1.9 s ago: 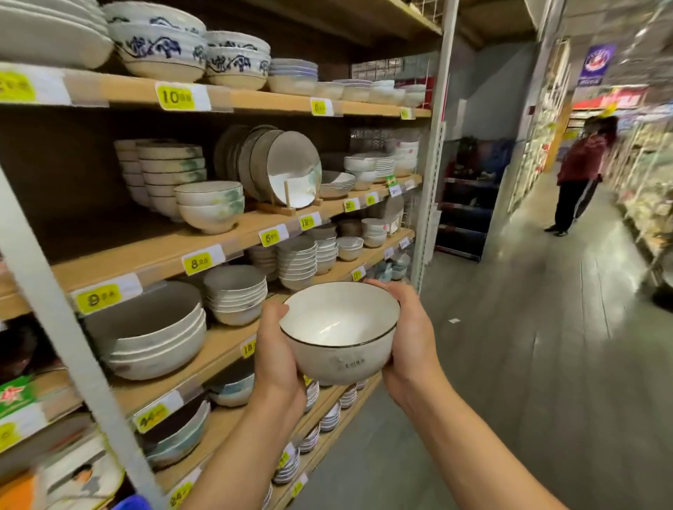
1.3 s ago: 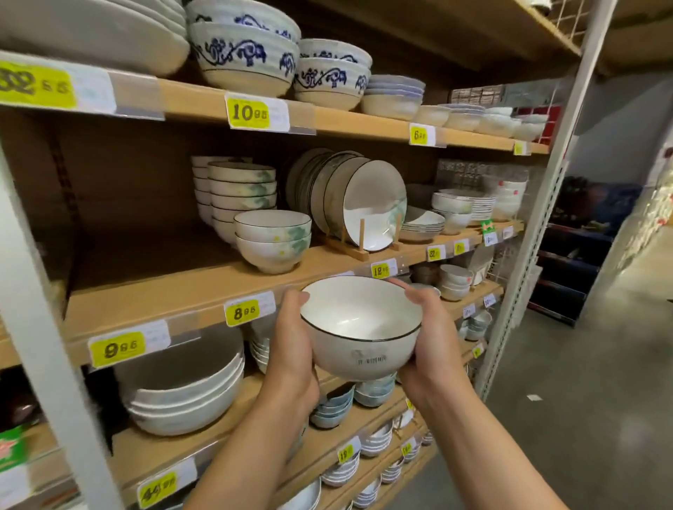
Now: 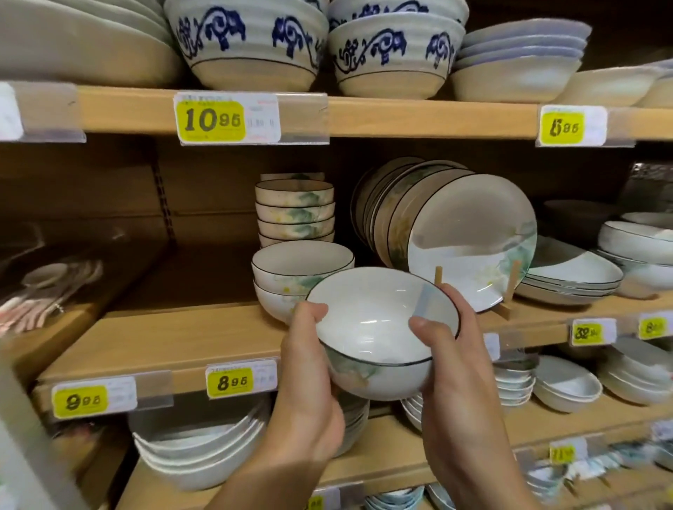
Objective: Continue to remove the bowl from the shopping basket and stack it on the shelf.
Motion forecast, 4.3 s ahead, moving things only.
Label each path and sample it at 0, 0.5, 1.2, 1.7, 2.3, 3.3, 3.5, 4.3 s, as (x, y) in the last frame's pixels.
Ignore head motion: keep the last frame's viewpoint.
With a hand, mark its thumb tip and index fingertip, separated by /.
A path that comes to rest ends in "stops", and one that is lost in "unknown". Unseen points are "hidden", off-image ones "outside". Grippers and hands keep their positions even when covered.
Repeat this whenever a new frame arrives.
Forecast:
white bowl with green floral print and dark rim: (381, 332) (392, 329) (385, 327) (344, 308) (318, 267) (301, 233) (301, 239) (305, 252)
left hand: (335, 306)/(355, 292) (339, 279)/(374, 283) (312, 275)/(353, 275) (290, 267)/(311, 262) (267, 227)/(299, 223) (249, 195)/(293, 203) (252, 216)/(294, 226) (249, 235)/(279, 248)
right hand: (414, 329)/(424, 277) (424, 293)/(382, 277) (413, 277)/(367, 264) (393, 296)/(368, 266) (398, 203)/(328, 231) (330, 226)/(330, 219) (329, 241)/(328, 229) (328, 264)/(333, 247)

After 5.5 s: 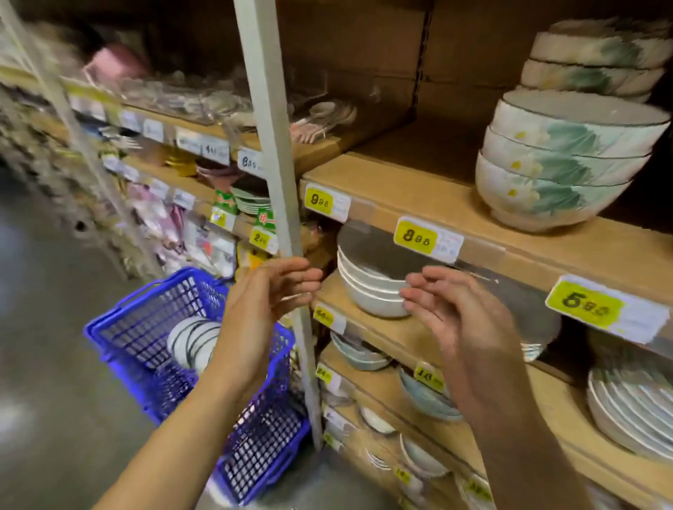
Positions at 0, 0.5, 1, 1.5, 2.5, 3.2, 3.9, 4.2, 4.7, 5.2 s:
white bowl with green floral print and dark rim: hidden (236, 397) (236, 397) (236, 397) (227, 406) (221, 316) (143, 214) (134, 230) (160, 329) (310, 509)
left hand: (275, 268)/(308, 265) (98, 369)/(120, 364) (89, 353)/(111, 350) (170, 340)/(174, 344) (201, 383)/(198, 388) (197, 298)/(211, 286) (117, 178)/(136, 174) (112, 186)/(136, 183) (122, 248)/(155, 250) (234, 373)/(312, 389)
right hand: (435, 286)/(420, 276) (234, 360)/(221, 362) (211, 358)/(205, 360) (240, 365)/(252, 368) (247, 394)/(257, 387) (229, 324)/(229, 323) (150, 195)/(142, 179) (120, 204)/(123, 191) (114, 341)/(156, 295) outside

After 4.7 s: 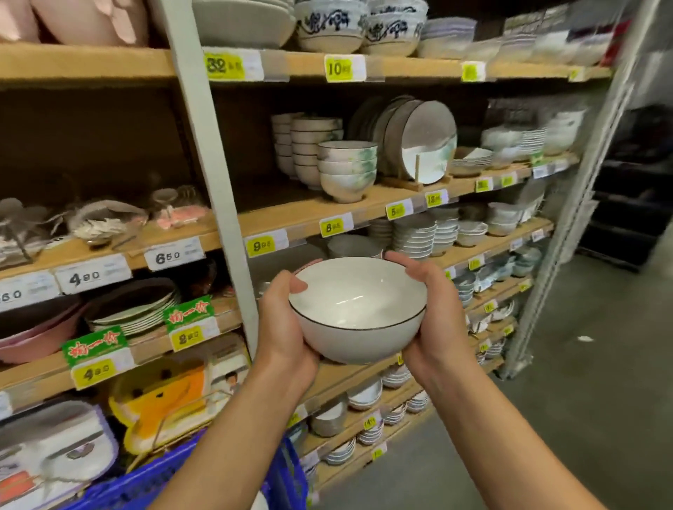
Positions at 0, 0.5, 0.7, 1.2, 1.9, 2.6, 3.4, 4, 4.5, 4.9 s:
white bowl with green floral print and dark rim: (357, 309) (464, 267) (461, 249) (427, 201) (405, 187) (412, 184) (410, 184) (408, 155) (381, 111) (356, 118)
left hand: (305, 285)/(330, 264) (429, 243)/(441, 229) (429, 225)/(442, 214) (397, 179)/(410, 171) (390, 170)/(393, 165) (393, 170)/(397, 164) (382, 165)/(388, 163) (406, 141)/(376, 136) (374, 105)/(358, 95) (349, 122)/(337, 113)
right hand: (404, 268)/(383, 252) (507, 244)/(486, 220) (499, 227)/(480, 208) (454, 184)/(440, 169) (412, 163)/(395, 160) (419, 162)/(402, 161) (436, 152)/(420, 155) (441, 118)/(405, 142) (416, 98)/(377, 99) (377, 114)/(362, 108)

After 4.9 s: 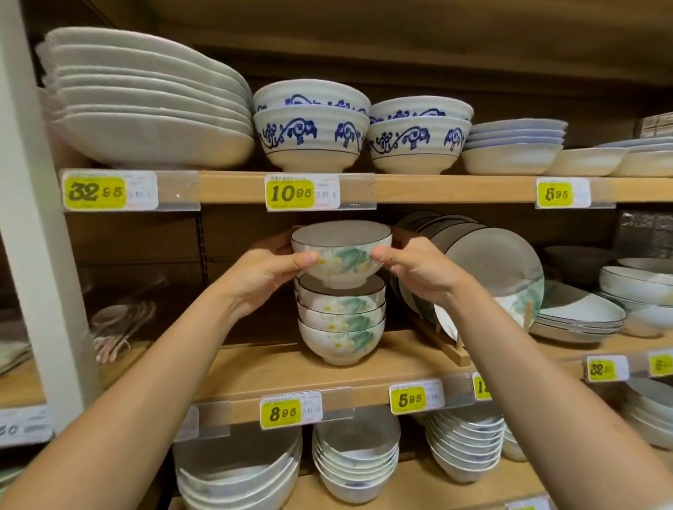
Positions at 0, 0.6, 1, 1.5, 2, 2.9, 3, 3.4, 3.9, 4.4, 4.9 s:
white bowl with green floral print and dark rim: (341, 253) (341, 269) stops
left hand: (318, 261)/(319, 243) (322, 282)/(320, 257) (322, 284)/(319, 261) (322, 281)/(320, 258) (311, 294)/(300, 268) (293, 330)/(298, 305) (286, 340)/(292, 314) (159, 498)/(179, 461) outside outside outside
right hand: (370, 252)/(360, 238) (369, 273)/(362, 255) (369, 277)/(362, 269) (369, 277)/(361, 272) (379, 272)/(373, 267) (394, 314)/(385, 295) (397, 319)/(387, 300) (327, 417)/(313, 408) outside outside outside

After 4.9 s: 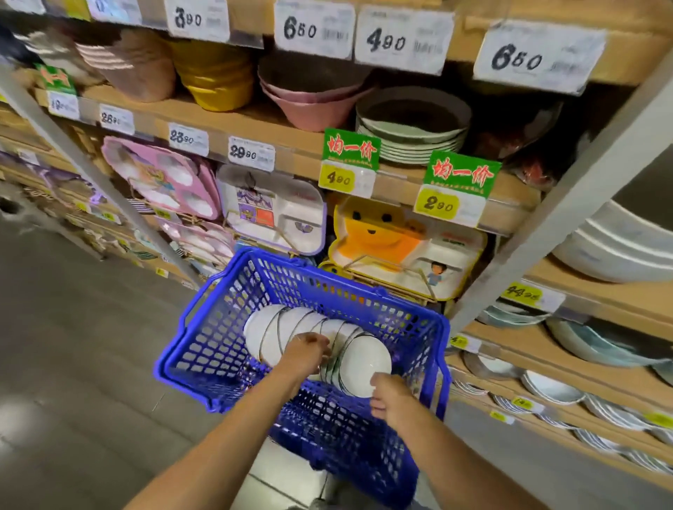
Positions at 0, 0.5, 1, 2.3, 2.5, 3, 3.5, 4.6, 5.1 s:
white bowl with green floral print and dark rim: (364, 366) (364, 366) (366, 365) (337, 265) (330, 237) (510, 281) outside hidden outside
left hand: (322, 344)/(333, 348) (347, 359)/(348, 367) (343, 373)/(348, 373) (304, 216)/(331, 224) (283, 183)/(322, 184) (441, 168)/(508, 145) unknown
right hand: (373, 387)/(372, 384) (364, 392)/(370, 391) (372, 395)/(378, 388) (375, 284)/(366, 288) (382, 233)/(358, 248) outside/(643, 227) unknown

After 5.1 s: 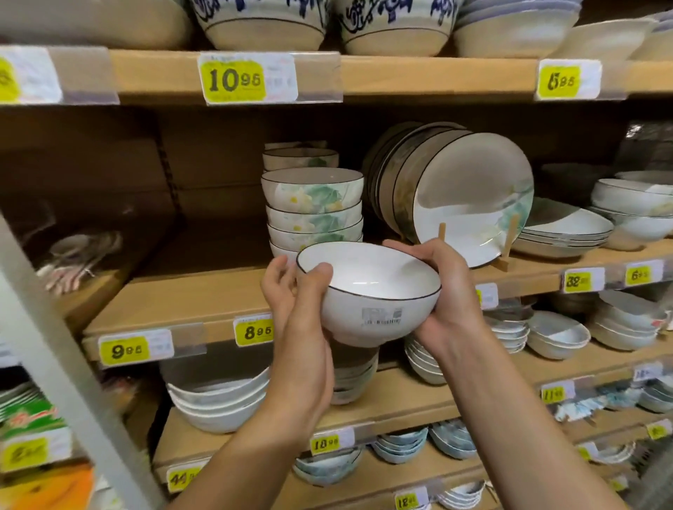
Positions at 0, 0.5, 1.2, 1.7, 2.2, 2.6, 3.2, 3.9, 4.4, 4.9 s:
white bowl with green floral print and dark rim: (369, 292) (370, 295) (363, 276) (351, 282) (341, 279) (336, 284) (325, 173) (313, 141) (311, 166) (311, 166)
left hand: (332, 271)/(298, 243) (317, 277)/(340, 258) (355, 290)/(316, 240) (271, 250)/(319, 242) (255, 235)/(301, 239) (254, 243)/(306, 243) (296, 153)/(289, 135) (297, 133)/(276, 112) (296, 172)/(287, 162) (296, 167)/(284, 161)
right hand: (407, 251)/(383, 246) (408, 252)/(373, 246) (410, 227)/(389, 211) (404, 226)/(361, 236) (416, 216)/(369, 226) (407, 234)/(384, 210) (398, 141)/(357, 151) (359, 116)/(341, 122) (348, 152)/(331, 175) (349, 153)/(327, 176)

